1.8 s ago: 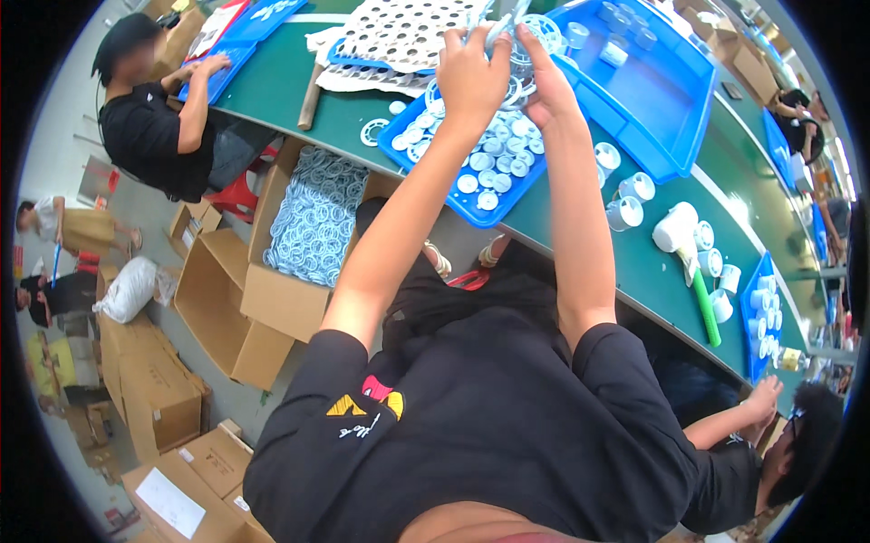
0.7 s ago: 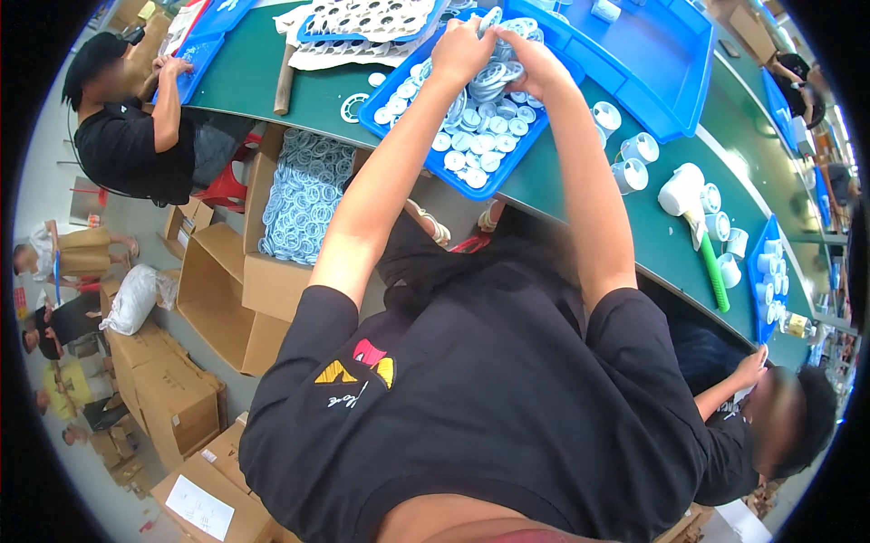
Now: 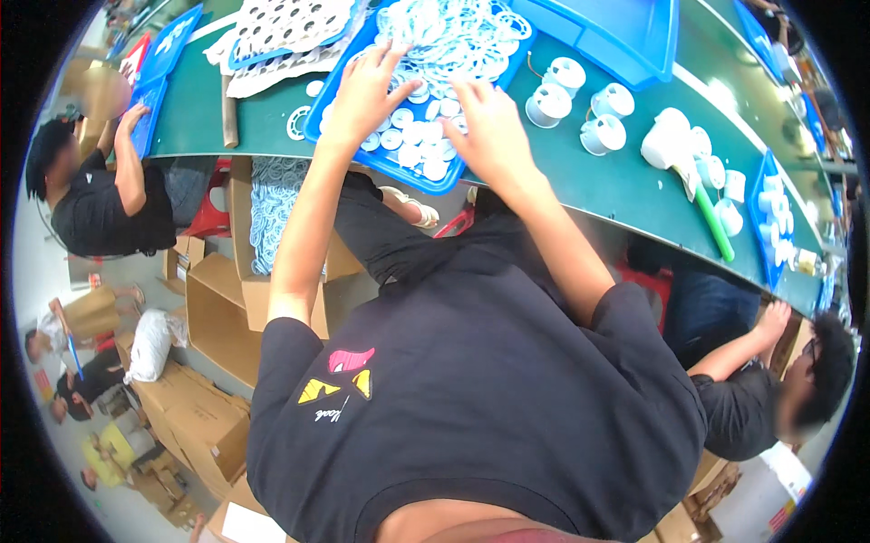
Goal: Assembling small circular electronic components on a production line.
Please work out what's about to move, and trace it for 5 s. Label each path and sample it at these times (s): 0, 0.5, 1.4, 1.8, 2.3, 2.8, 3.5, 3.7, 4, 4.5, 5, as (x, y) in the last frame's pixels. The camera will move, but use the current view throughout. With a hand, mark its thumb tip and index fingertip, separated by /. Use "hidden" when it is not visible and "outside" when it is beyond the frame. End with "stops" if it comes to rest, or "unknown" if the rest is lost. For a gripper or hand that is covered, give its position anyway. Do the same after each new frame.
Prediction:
white cylindrical motor with wire: (548, 105) (548, 105) (548, 105) (548, 105) (655, 162) (583, 200) (569, 153) stops
white cylindrical motor with wire: (565, 76) (565, 76) (565, 76) (565, 76) (679, 141) (620, 209) (601, 155) (626, 163) (631, 146) (631, 168) (646, 175)
white cylindrical motor with wire: (602, 133) (602, 133) (567, 193) (482, 175) (555, 67) (562, 66) stops
white cylindrical motor with wire: (612, 102) (612, 102) (586, 151) (470, 124) (583, 66) (594, 93) stops
left hand: (420, 81)/(410, 45) (364, 130)/(358, 108) (581, 119)/(584, 123) (494, 116)/(480, 104) (594, 92)/(577, 48) (618, 239)/(657, 170) (574, 180)/(591, 117) (560, 190)/(550, 123) (561, 173)/(545, 114) (633, 158)/(621, 139) (613, 144)/(610, 131)
right hand: (442, 122)/(454, 80) (421, 131)/(432, 92) (591, 181)/(600, 168) (562, 121)/(566, 102) (666, 164)/(663, 159) (620, 207)/(608, 182) (590, 176)/(610, 131) (607, 169)/(640, 142) (623, 174)/(655, 152) (613, 177)/(642, 140) (625, 185)/(660, 154)

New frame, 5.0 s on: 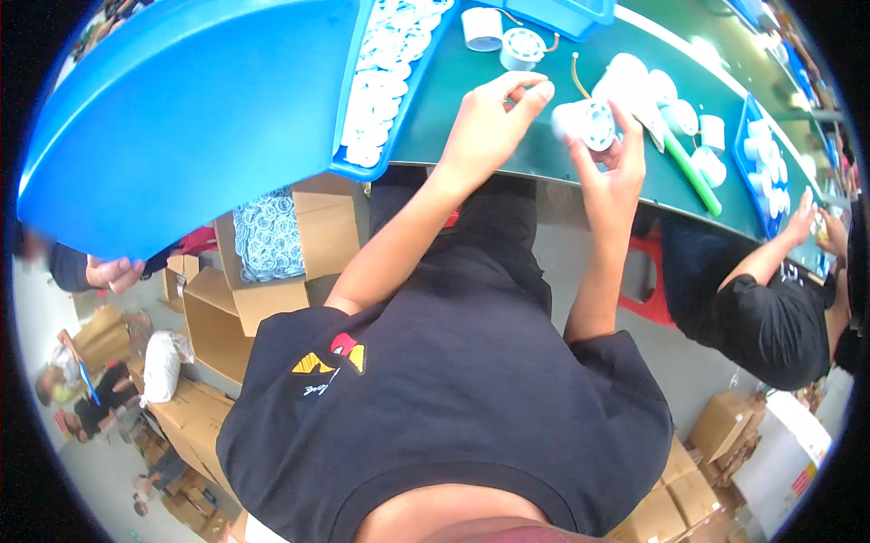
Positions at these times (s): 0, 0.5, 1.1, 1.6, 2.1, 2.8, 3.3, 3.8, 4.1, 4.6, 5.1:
white cylindrical motor with wire: (493, 115) (492, 114) (479, 124) (479, 113) (473, 117) (474, 117) (478, 117) (473, 116) (475, 120) stops
white cylindrical motor with wire: (586, 124) (567, 88) stops
small white disc cap: hidden hidden hidden hidden (465, 110) (473, 113) (477, 112) (474, 110) (476, 115) (482, 115) (484, 115)
pale blue slotted plastic ring: hidden hidden hidden hidden hidden hidden (426, 44) (551, 128) (538, 129) (479, 115) (482, 115)
left hand: (542, 96)/(542, 85) (514, 142)/(475, 80) (500, 144)/(468, 98) (496, 134)/(467, 86) (482, 130)/(465, 89) (485, 133)/(474, 96) (495, 143)/(468, 90) (490, 142)/(460, 88) (493, 142)/(455, 91) (493, 139)/(456, 93) (489, 138)/(462, 100)
right hand: (568, 139)/(603, 99) (536, 98)/(547, 90) (492, 79)/(508, 85) (382, 140)/(377, 112) (461, 125)/(464, 100) (382, 48)/(382, 36) (420, 67)/(423, 49) (536, 154)/(556, 134) (526, 149)/(553, 115) (463, 136)/(495, 99) (459, 133)/(499, 105)

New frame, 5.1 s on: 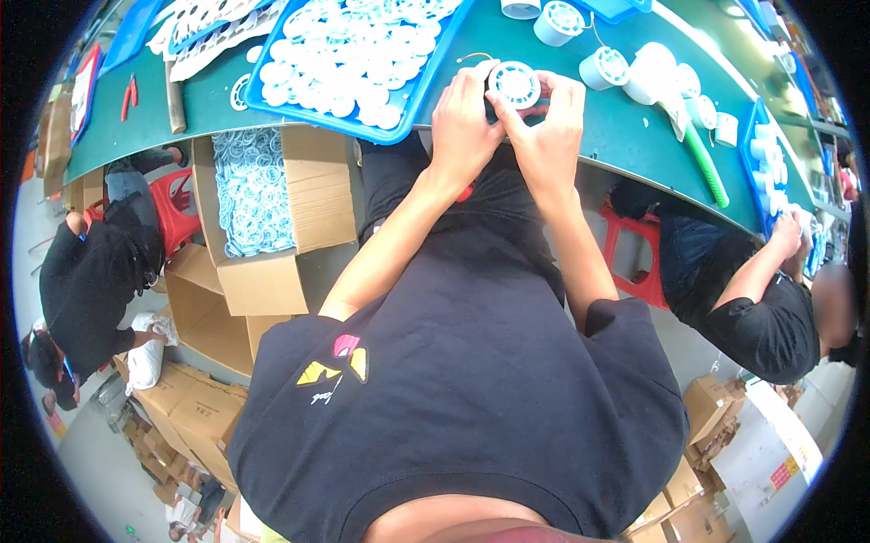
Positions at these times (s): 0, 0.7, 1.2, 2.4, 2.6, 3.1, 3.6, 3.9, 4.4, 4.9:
green-handled mallet with wrapped head: (677, 114) (677, 114) (678, 110) (644, 116) (640, 117) (634, 111) (600, 80) (584, 37) (716, 92) (624, 204)
white cylindrical motor with wire: (511, 91) (511, 91) (509, 85) (513, 85) (513, 85) (516, 79) (521, 84) (521, 81) (583, 127) (678, 97)
small white disc cap: (514, 84) (513, 86) (513, 81) (514, 81) (514, 82) (518, 75) (522, 81) (521, 77) (587, 126) (653, 123)
pale blue slotted plastic ring: (514, 84) (513, 86) (513, 81) (514, 81) (514, 82) (518, 75) (522, 81) (521, 77) (587, 126) (653, 123)
left hand: (516, 108)/(492, 66) (528, 109)/(490, 59) (526, 108)/(497, 61) (525, 108)/(505, 55) (524, 106)/(500, 51) (530, 103)/(488, 39) (533, 107)/(493, 37) (532, 104)/(488, 37) (590, 151)/(582, 99) (606, 100)/(595, 54)
right hand: (490, 100)/(533, 76) (488, 96)/(538, 78) (665, 113)/(682, 99) (620, 120)/(624, 127) (615, 116)/(620, 119) (624, 112)/(624, 117) (626, 79)/(626, 96) (603, 55)/(616, 55) (715, 102)/(703, 107) (612, 217)/(617, 214)

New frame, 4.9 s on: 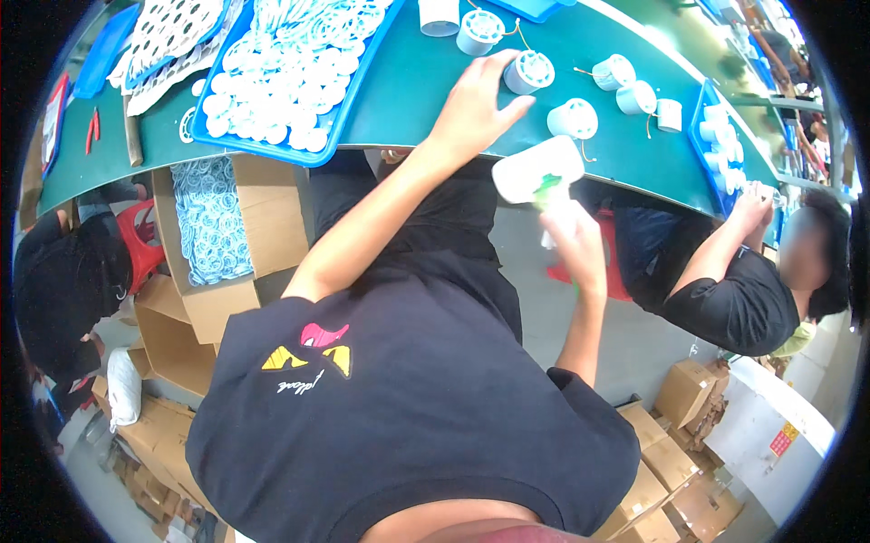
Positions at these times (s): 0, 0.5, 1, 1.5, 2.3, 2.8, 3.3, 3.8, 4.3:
green-handled mallet with wrapped head: (553, 201) (571, 121) (526, 106) stops
white cylindrical motor with wire: (529, 72) (457, 112) (430, 92) (421, 96) (417, 101) (420, 97) (424, 97) stops
small white disc cap: hidden hidden hidden (427, 67) (427, 81) (427, 89) stops
pale blue slotted plastic ring: hidden hidden hidden hidden hidden (430, 70) (426, 91) stops
left hand: (528, 100)/(514, 56) (472, 130)/(458, 82) (440, 117)/(416, 66) (442, 120)/(414, 72) (445, 112)/(420, 62) (446, 120)/(402, 58) (435, 122)/(403, 63) (434, 122)/(405, 67) (445, 114)/(406, 69)
right hand: (548, 216)/(554, 212) (574, 127)/(581, 137) (347, 90)/(346, 80) (425, 62)/(421, 52) (336, 50)/(340, 35) (438, 92)/(431, 39) (435, 117)/(421, 69) stops

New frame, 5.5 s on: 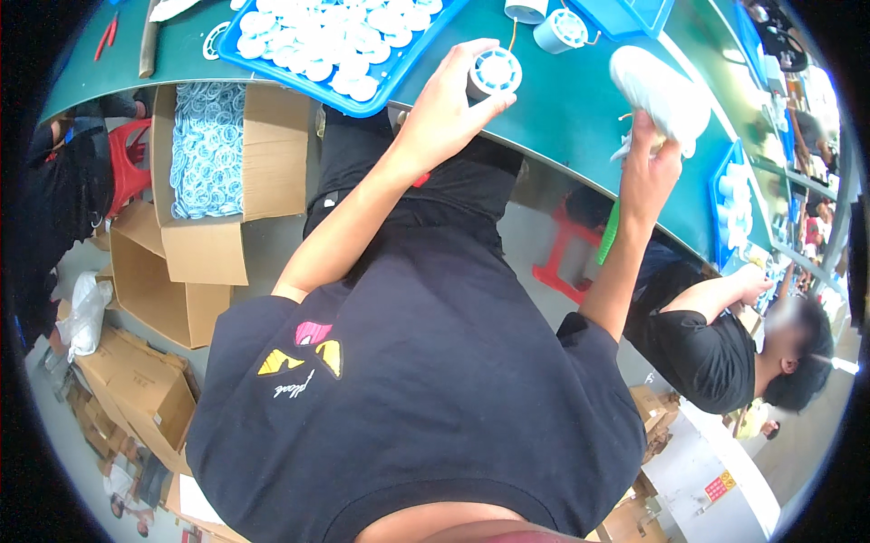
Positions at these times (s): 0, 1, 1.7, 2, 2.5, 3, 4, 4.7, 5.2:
green-handled mallet with wrapped head: (650, 133) (601, 114) (597, 100) (595, 105) (582, 92) (594, 75) (623, 138) (621, 154) (621, 154)
white cylindrical motor with wire: (493, 75) (496, 69) (502, 67) (503, 69) (504, 67) (522, 71) (641, 122) stops
white cylindrical motor with wire: (526, 8) (526, 8) (526, 8) (526, 8) (526, 8) (526, 8) (515, 44) (500, 66) (505, 67)
small white disc cap: (496, 69) (498, 65) (505, 63) (506, 65) (508, 65) (526, 68) hidden hidden hidden
pale blue slotted plastic ring: (496, 69) (498, 65) (505, 63) (506, 65) (508, 65) (526, 68) hidden hidden hidden
left hand: (512, 100)/(492, 44) (508, 95)/(480, 29) (520, 90)/(487, 16) (511, 87)/(478, 21) (508, 88)/(482, 23) (508, 79)/(486, 28) (522, 69)/(518, 12) (507, 89)/(510, 31) (510, 99)/(512, 40)
right hand: (633, 111)/(643, 110) (580, 99)/(583, 98) (605, 76)/(585, 97) (606, 78)/(580, 97) (592, 68)/(580, 78) (572, 77)/(591, 67) (606, 141)/(625, 115) (530, 64)/(536, 70) (395, 29)/(395, 12)

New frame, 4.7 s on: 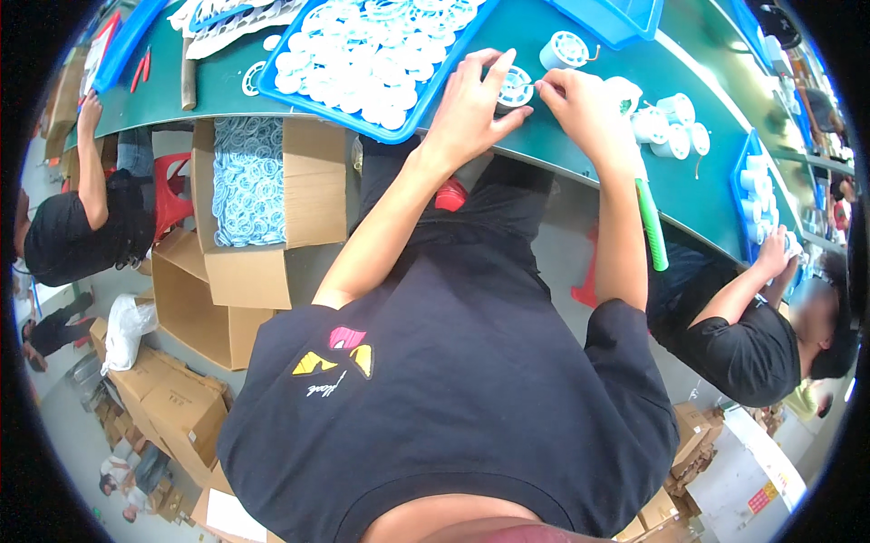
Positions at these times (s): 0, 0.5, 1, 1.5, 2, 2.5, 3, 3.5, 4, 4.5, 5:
white cylindrical motor with wire: (513, 88) (516, 88) (508, 96) (514, 97) (513, 96) (511, 100) (492, 109) (511, 95) stops
pale blue slotted plastic ring: hidden hidden hidden hidden hidden hidden hidden (479, 11) (540, 99) (526, 88) (516, 91)
left hand: (522, 109)/(517, 54) (526, 118)/(520, 62) (526, 118)/(513, 66) (529, 122)/(512, 67) (527, 118)/(520, 65) (530, 118)/(523, 71) (521, 111)/(522, 76) (527, 119)/(516, 68) (519, 112)/(513, 74) (519, 121)/(501, 61) (515, 114)/(499, 64)
right hand: (539, 83)/(547, 87) (415, 63)/(413, 47) (524, 83)/(517, 73) (519, 81)/(522, 69) (528, 79)/(532, 91) (526, 83)/(531, 87) (387, 24)/(397, 16) outside (539, 102)/(545, 76) (515, 109)/(534, 65) (503, 110)/(522, 72)

